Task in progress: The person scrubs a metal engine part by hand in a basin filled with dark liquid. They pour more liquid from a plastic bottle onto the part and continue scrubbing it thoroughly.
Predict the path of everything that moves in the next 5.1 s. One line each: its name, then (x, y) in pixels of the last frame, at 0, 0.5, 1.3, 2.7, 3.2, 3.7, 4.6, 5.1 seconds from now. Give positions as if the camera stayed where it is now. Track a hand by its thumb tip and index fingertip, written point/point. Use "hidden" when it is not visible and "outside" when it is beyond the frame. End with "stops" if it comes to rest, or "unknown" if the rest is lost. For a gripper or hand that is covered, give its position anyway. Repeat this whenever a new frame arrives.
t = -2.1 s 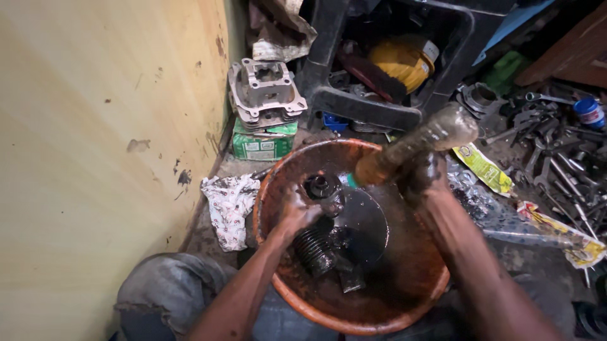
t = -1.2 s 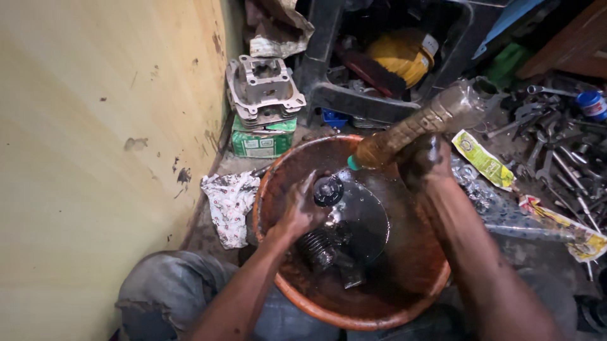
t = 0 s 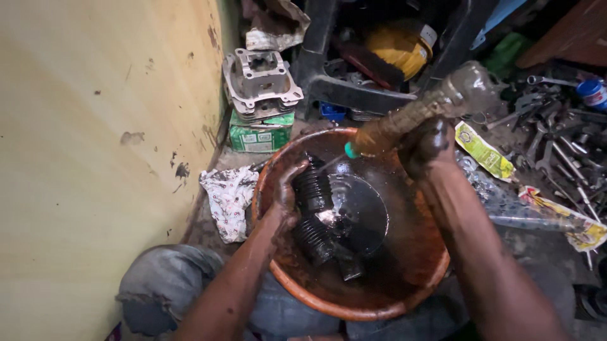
plastic bottle with teal cap: (422, 114) (411, 129) (410, 131) (405, 144) (399, 142) (397, 141) (391, 145) (404, 144)
left hand: (302, 165)/(314, 167) (305, 162)/(311, 166) (287, 162)/(312, 165) (299, 161)/(330, 171) (304, 174)/(326, 181) (302, 168)/(328, 178) (305, 159)/(325, 176) (311, 163)/(325, 178)
right hand: (428, 114)/(416, 116) (417, 130)/(403, 133) (408, 132)/(402, 131) (408, 131)/(402, 132) (402, 132)/(395, 134) (393, 141)/(384, 139) (385, 139)/(384, 135) (404, 137)/(397, 138)

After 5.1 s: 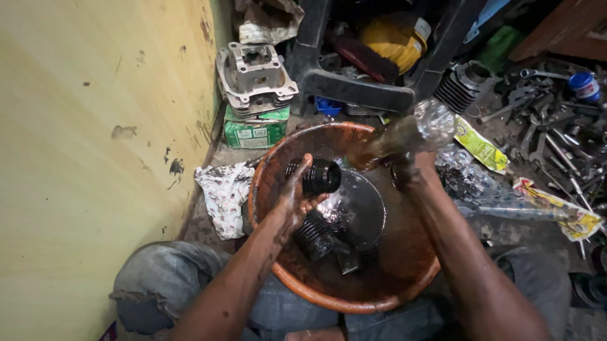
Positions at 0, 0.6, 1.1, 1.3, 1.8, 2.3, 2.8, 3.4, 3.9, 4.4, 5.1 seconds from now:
plastic bottle with teal cap: (400, 138) (404, 142) (377, 138) (382, 133) (396, 129) (394, 147) (385, 154) (353, 134) (210, 121) (225, 135) (239, 133)
black ribbed cylindrical part: (316, 176) (314, 179) (311, 178) (317, 178) (315, 173) (323, 161) (321, 160) (309, 171) hidden hidden (320, 174)
left hand: (307, 157)/(321, 173) (294, 159)/(321, 167) (288, 167)/(327, 178) (297, 161)/(328, 179) (298, 161)/(314, 163) (335, 183)/(306, 143) (327, 194)/(300, 150) (323, 190)/(285, 152) (307, 183)/(294, 172) (315, 193)/(300, 179) (316, 201)/(294, 160)
right hand: (400, 131)/(393, 132) (407, 135)/(399, 132) (370, 136)/(362, 139) (371, 136)/(365, 134) (398, 125)/(393, 116) (392, 136)/(388, 133) (383, 147)/(375, 150) (358, 117)/(346, 128) (229, 84)/(209, 104) (234, 100)/(220, 118) (373, 195)/(376, 194)

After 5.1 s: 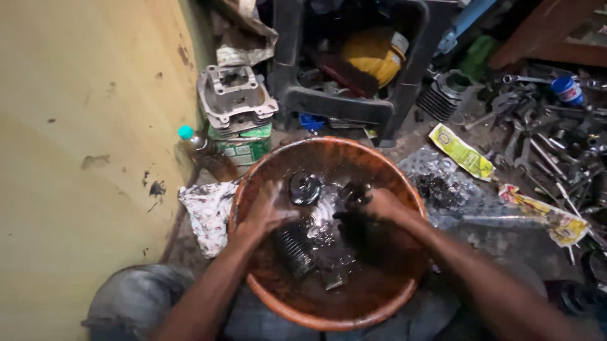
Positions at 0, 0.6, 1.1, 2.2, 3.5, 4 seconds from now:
black ribbed cylindrical part: (303, 189) (310, 181) (315, 179) (318, 178) (530, 244) (515, 240)
left hand: (301, 216)/(277, 177) (317, 206)/(300, 169) (325, 201)/(306, 164) (326, 202)/(299, 157) (321, 205)/(326, 186) (305, 210)/(299, 188)
right hand: (355, 208)/(359, 206) (344, 201)/(351, 188) (361, 207)/(364, 204) (374, 205)/(373, 200) (552, 257)/(553, 251) (553, 268)/(549, 252)

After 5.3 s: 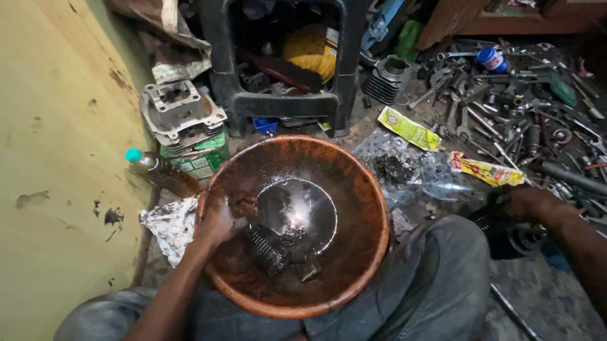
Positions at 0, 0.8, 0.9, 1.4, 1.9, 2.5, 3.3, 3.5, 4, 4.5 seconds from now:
black ribbed cylindrical part: (268, 250) (268, 250) (265, 250) (262, 223) (257, 211) (261, 220) (262, 228) (259, 229) (231, 212) (238, 216)
left hand: (247, 209)/(249, 197) (256, 254)/(246, 231) (257, 273)/(265, 230) (259, 245)/(252, 200) (255, 208)/(248, 196) (249, 200)/(260, 204) (255, 202)/(264, 211) (245, 201)/(255, 210) (211, 192)/(218, 207) (224, 189)/(242, 198)
right hand: (497, 217)/(490, 206) (320, 206)/(326, 192) (312, 220)/(323, 212) (326, 214)/(329, 213) (311, 222)/(317, 220) (267, 244)/(247, 234) (266, 227)/(256, 213) (287, 215)/(277, 203) (306, 260)/(300, 254) (323, 234)/(326, 235)

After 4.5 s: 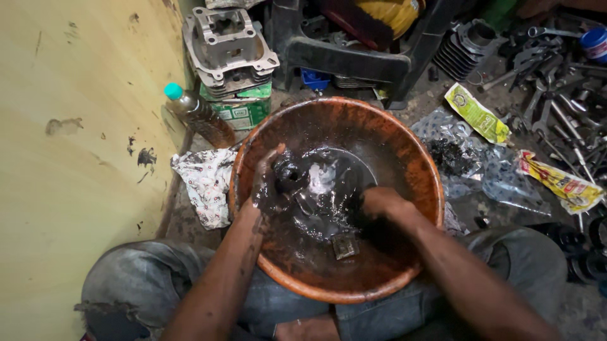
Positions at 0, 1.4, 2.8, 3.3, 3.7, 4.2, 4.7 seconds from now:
black ribbed cylindrical part: (289, 175) (314, 187) (314, 182) (311, 174) (322, 181) (308, 173) (322, 175)
left hand: (280, 143)/(297, 157) (301, 166)/(312, 165) (307, 157)/(321, 164) (304, 149)/(324, 164) (298, 146)/(327, 167) (296, 145)/(313, 155) (331, 192)/(323, 167)
right hand: (367, 211)/(369, 213) (324, 185)/(317, 177) (367, 244)/(357, 235) (364, 194)/(365, 186) (367, 192)/(366, 187) (365, 194)/(362, 186) (349, 187)/(337, 162)

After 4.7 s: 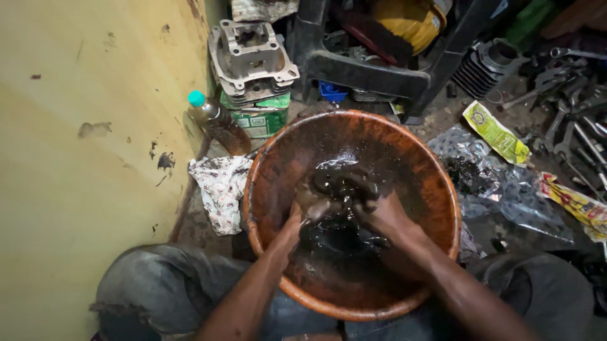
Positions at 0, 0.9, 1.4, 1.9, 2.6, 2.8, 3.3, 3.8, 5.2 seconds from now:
left hand: (343, 205)/(336, 180) (344, 216)/(331, 183) (341, 210)/(330, 183) (341, 218)/(339, 196) (340, 218)/(336, 192) (344, 217)/(335, 185) (343, 217)/(331, 185) (345, 220)/(337, 190) (335, 218)/(339, 189)
right hand: (361, 201)/(350, 175) (345, 193)/(341, 174) (348, 199)/(340, 176) (353, 204)/(345, 177) (353, 202)/(344, 180) (352, 211)/(353, 178) (358, 211)/(353, 182) (351, 205)/(343, 184) (352, 207)/(340, 189)

